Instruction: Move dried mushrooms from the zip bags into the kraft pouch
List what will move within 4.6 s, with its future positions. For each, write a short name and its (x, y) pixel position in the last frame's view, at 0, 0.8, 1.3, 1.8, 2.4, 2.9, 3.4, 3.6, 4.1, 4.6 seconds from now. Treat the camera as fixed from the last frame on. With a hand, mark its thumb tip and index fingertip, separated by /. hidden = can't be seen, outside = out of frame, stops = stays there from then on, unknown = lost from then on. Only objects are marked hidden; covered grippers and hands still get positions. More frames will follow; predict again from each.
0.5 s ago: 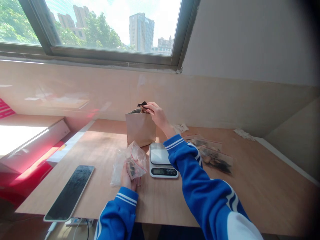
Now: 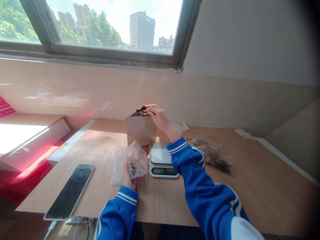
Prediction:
clear zip bag with red seal: (136, 160) (137, 161) (136, 161) (137, 160) (138, 159) (138, 160) (138, 161) (138, 161) (141, 154) (143, 153)
handful of dried mushrooms: (132, 169) (133, 169) (132, 169) (133, 168) (135, 166) (135, 167) (136, 167) (138, 166) (141, 162) (144, 156)
right hand: (149, 112)/(142, 113) (144, 123)/(137, 120) (148, 123)/(143, 114) (148, 122)/(146, 113) (155, 138)/(148, 130) (154, 118)/(151, 120) (148, 157)/(142, 159) (142, 166)/(139, 163) (147, 158)/(145, 157) (150, 156)/(146, 157)

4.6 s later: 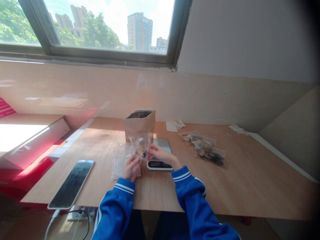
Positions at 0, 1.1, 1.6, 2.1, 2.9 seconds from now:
clear zip bag with red seal: (139, 147) (149, 147) (141, 148) (137, 146) (133, 147)
handful of dried mushrooms: (141, 151) (148, 153) (145, 153) (153, 147) (141, 106)
left hand: (140, 158)/(139, 150) (139, 157)/(138, 152) (136, 155)/(134, 153) (129, 154)/(129, 155) (126, 155)/(126, 156)
right hand: (146, 149)/(143, 151) (146, 150)/(145, 154) (138, 152)/(139, 151) (149, 144)/(150, 145) (138, 107)/(136, 107)

